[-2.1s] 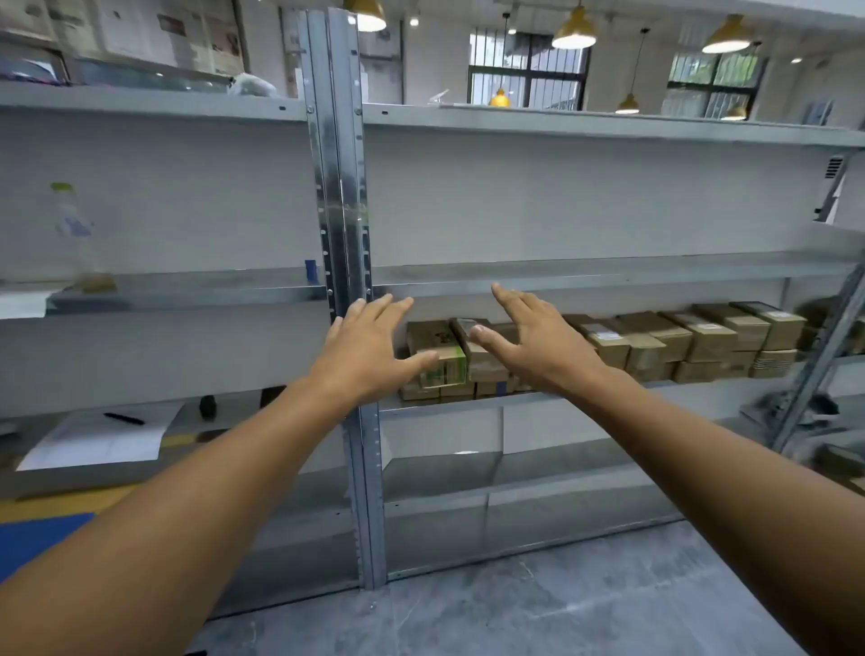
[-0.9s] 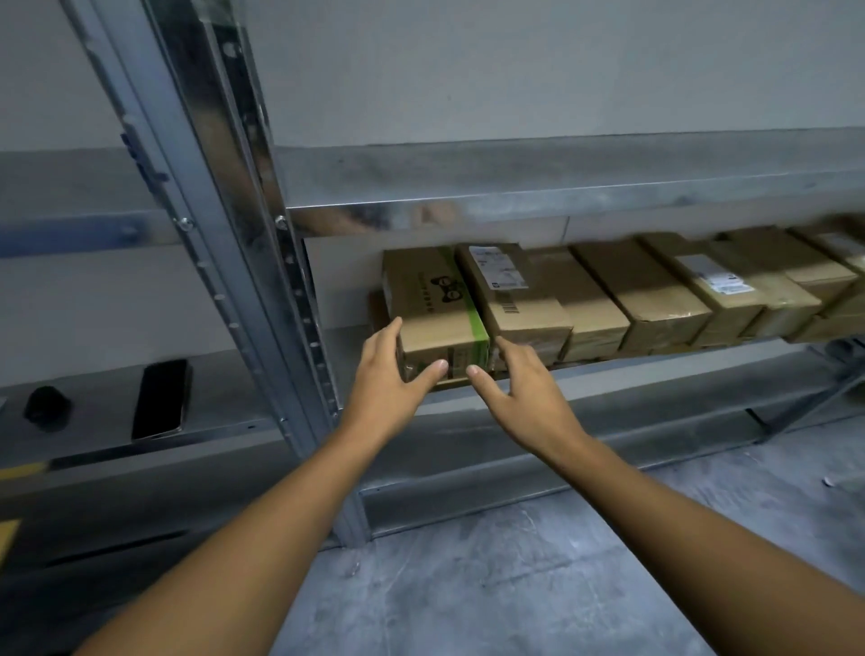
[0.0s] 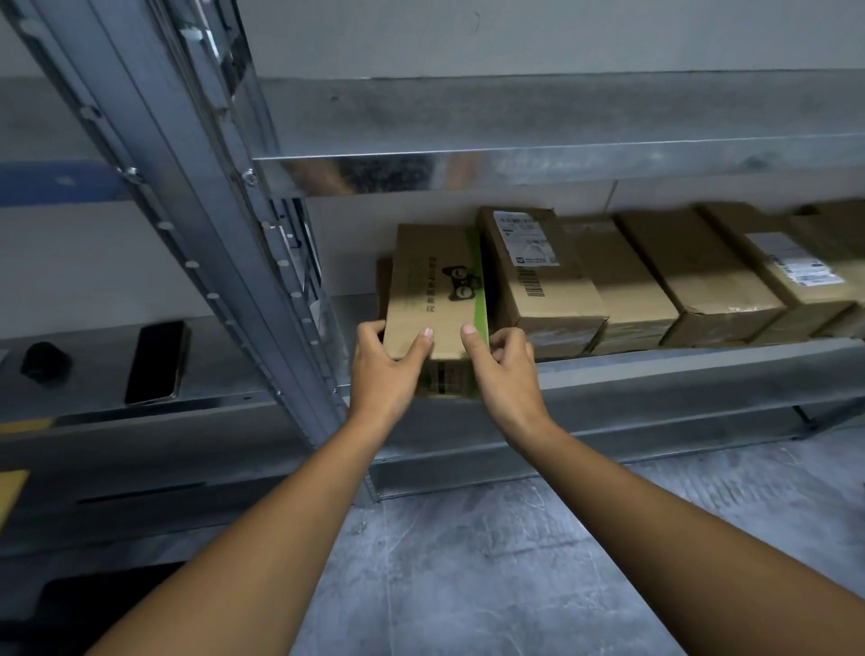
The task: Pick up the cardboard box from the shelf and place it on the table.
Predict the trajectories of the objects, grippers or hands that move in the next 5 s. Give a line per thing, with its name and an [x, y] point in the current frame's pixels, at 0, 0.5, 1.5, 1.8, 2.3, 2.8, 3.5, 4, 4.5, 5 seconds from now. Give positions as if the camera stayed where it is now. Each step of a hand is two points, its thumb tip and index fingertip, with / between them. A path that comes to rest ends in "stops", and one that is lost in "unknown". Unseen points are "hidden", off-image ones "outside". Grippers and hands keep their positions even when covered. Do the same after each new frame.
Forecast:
cardboard box with green stripe and cat logo: [438, 304] [383, 404] hidden hidden hidden hidden hidden hidden hidden hidden
left hand: [430, 331]/[394, 325] [375, 490]/[321, 459] unknown
right hand: [465, 327]/[480, 345] [413, 465]/[435, 402] unknown

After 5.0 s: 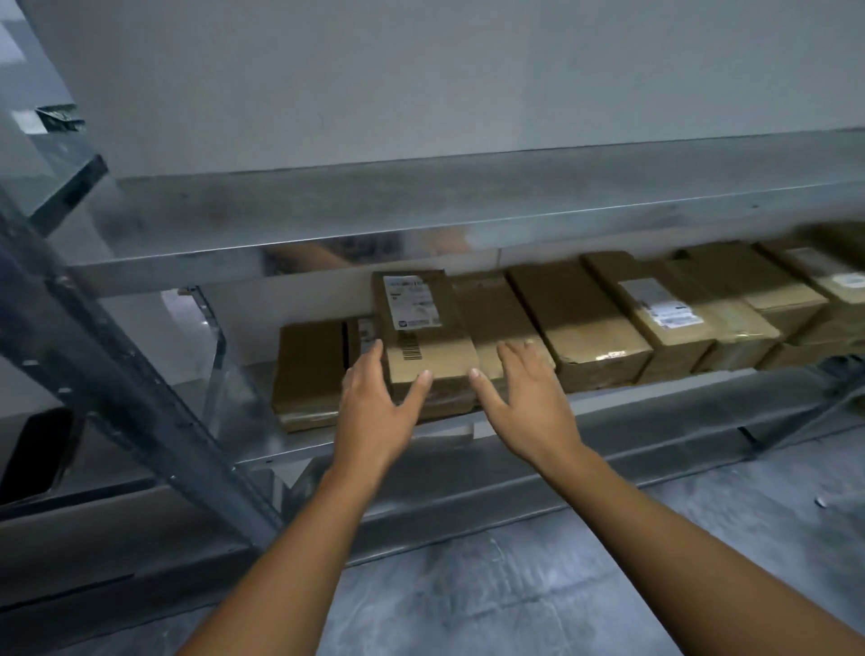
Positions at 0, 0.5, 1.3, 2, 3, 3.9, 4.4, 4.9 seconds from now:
cardboard box with white label and printed barcode: [424, 331] [419, 337] outside hidden hidden hidden hidden hidden
left hand: [427, 372]/[376, 340] [432, 366]/[403, 354] outside unknown
right hand: [475, 369]/[501, 343] [459, 361]/[477, 361] outside unknown

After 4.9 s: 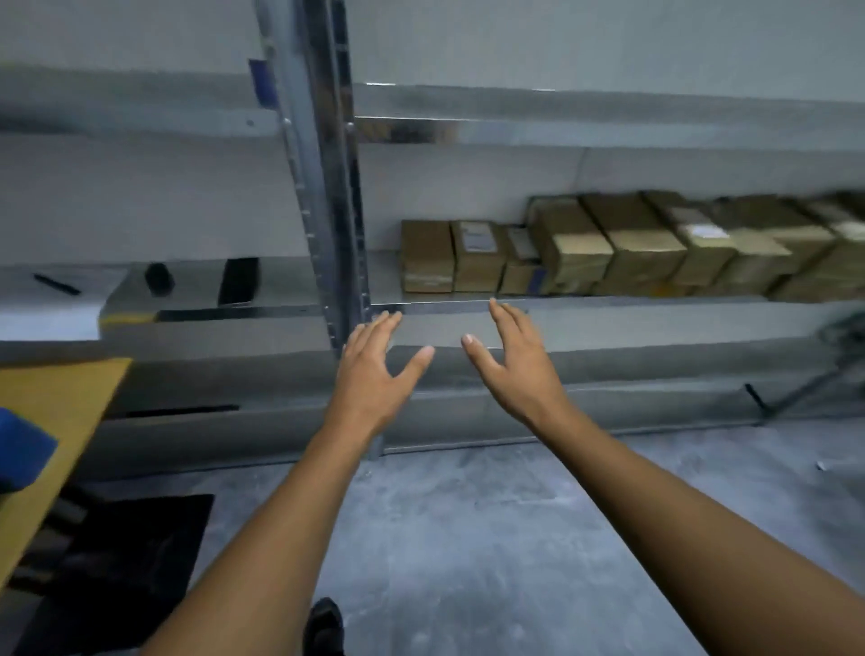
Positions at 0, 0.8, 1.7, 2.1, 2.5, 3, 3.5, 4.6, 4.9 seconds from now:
narrow plain cardboard box with small hole: [569, 242] [569, 242] [568, 241] [517, 261] [371, 321] outside outside outside outside
left hand: [427, 347]/[397, 310] [584, 243]/[560, 233] [567, 245]/[538, 241] [534, 274]/[506, 272] [385, 347]/[361, 355] outside outside outside outside
right hand: [467, 335]/[492, 299] [615, 258]/[632, 251] [617, 240]/[622, 229] [545, 267]/[545, 245] [397, 329]/[388, 298] [12, 513]/[1, 462] outside outside outside

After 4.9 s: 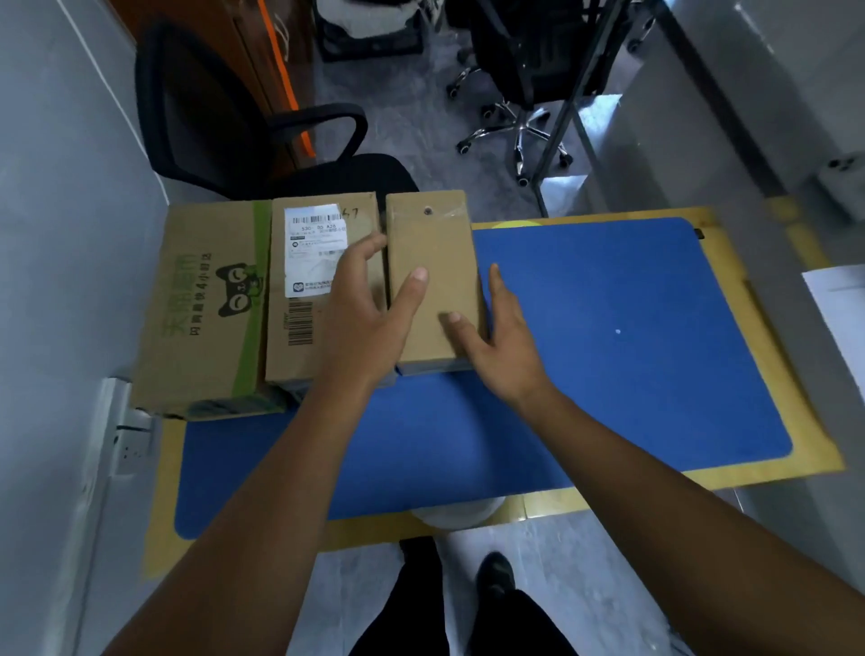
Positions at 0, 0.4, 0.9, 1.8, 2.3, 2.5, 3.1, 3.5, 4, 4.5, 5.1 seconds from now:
wide taped cardboard box: hidden hidden hidden hidden hidden hidden hidden outside outside outside [655, 345]
left hand: [419, 269]/[388, 235] [673, 388]/[636, 328] outside unknown
right hand: [452, 311]/[499, 263] [699, 433]/[749, 391] unknown

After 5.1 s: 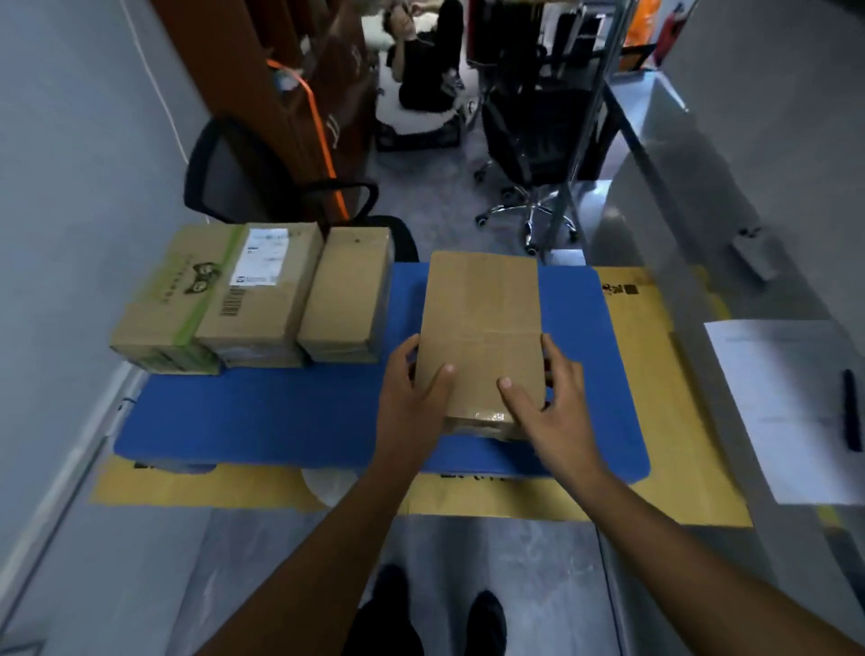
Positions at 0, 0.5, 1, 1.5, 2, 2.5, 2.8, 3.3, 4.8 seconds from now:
wide taped cardboard box: [481, 338] [448, 291] [429, 288] stops
left hand: [448, 364]/[422, 335] [418, 304]/[394, 282] [394, 271]/[374, 252] [380, 296]/[362, 270] [493, 456]/[521, 386] unknown
right hand: [501, 380]/[542, 333] [454, 306]/[487, 276] [440, 303]/[468, 275] [451, 309]/[485, 291] [577, 503]/[648, 464] unknown

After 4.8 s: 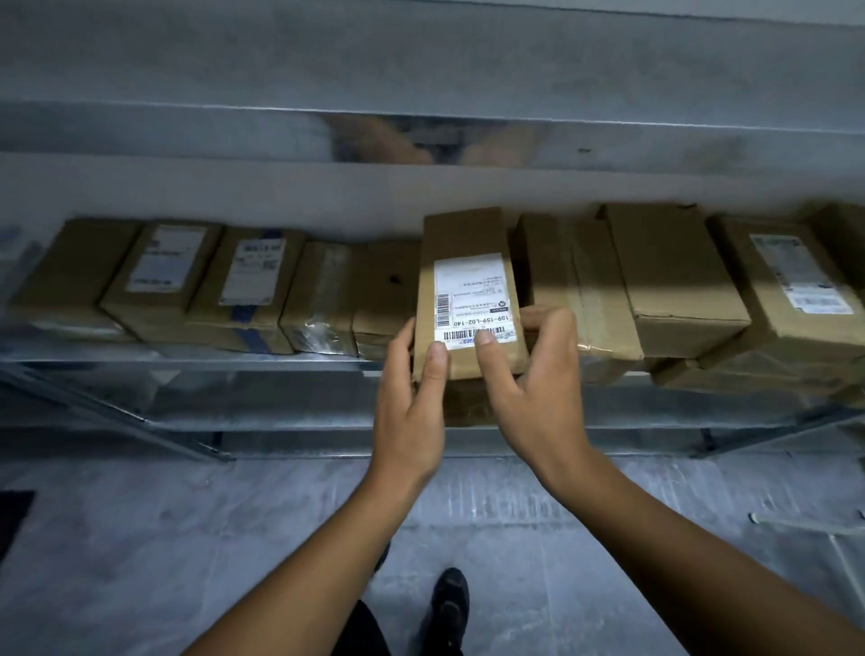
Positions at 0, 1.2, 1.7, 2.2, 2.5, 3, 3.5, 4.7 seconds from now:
narrow cardboard box with white shipping label: [469, 298] outside outside outside outside outside outside hidden
left hand: [440, 346]/[427, 315] outside outside outside outside outside outside outside
right hand: [483, 331]/[514, 321] outside outside outside outside outside outside outside

